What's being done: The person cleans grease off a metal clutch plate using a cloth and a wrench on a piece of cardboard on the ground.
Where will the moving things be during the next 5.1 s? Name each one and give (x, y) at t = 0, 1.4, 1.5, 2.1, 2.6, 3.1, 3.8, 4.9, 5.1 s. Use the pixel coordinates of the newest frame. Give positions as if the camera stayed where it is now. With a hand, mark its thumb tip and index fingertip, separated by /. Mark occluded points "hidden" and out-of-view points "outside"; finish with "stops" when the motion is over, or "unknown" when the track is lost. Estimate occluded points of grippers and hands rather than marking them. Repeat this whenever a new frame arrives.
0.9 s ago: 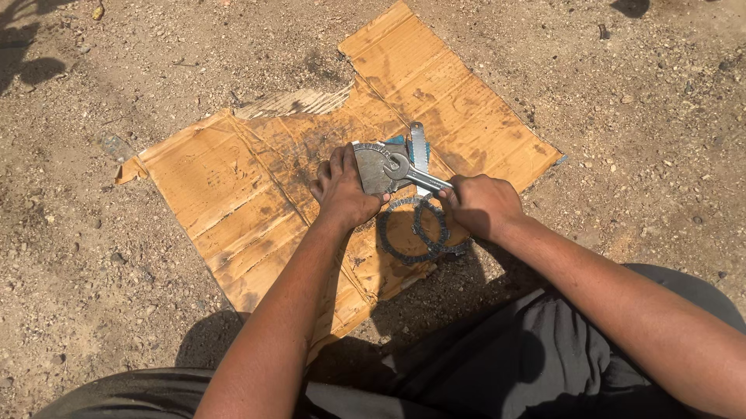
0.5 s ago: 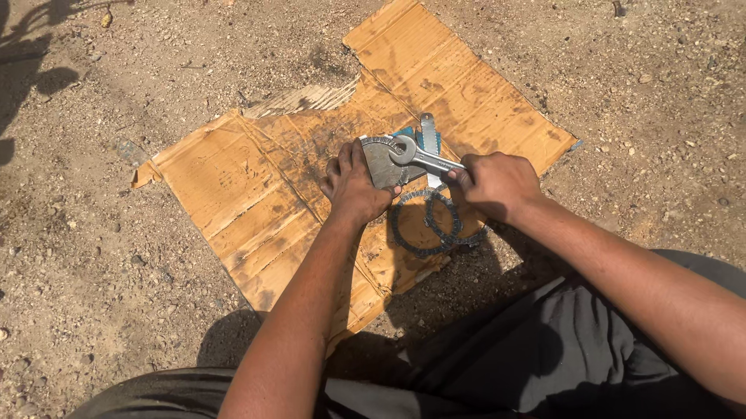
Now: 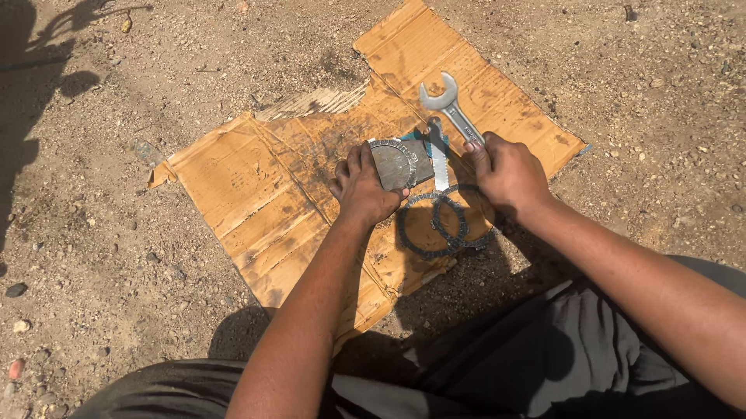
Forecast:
silver open-end wrench: (460, 121) (439, 176) (429, 152) (438, 176) (464, 110) (456, 135) (430, 179) (443, 173) (455, 116)
right hand: (457, 156)/(477, 174) (451, 170)/(476, 173) (450, 157)/(475, 164) (449, 174)/(478, 175) (481, 144)/(497, 143) (485, 154)/(490, 152) (450, 174)/(471, 180) (451, 167)/(482, 176) (453, 147)/(474, 162)

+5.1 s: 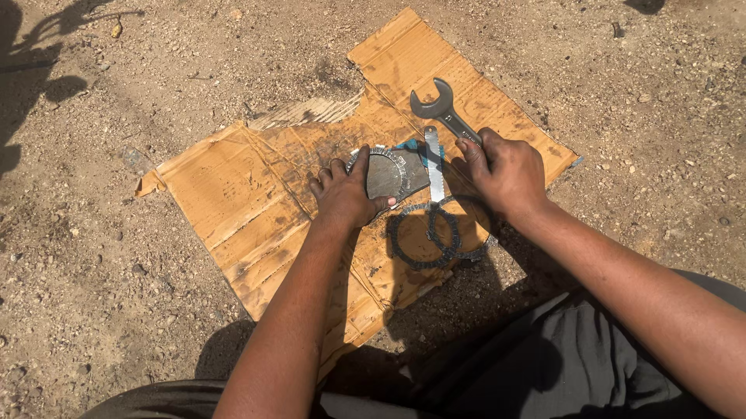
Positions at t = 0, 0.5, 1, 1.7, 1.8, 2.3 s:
silver open-end wrench: (455, 123) (430, 178) (453, 116) (444, 128) (438, 182) (440, 152)
right hand: (452, 154)/(474, 170) (452, 181)/(472, 182) (455, 161)/(471, 167) (453, 166)/(471, 176) (447, 187)/(464, 192) (453, 174)/(468, 180)

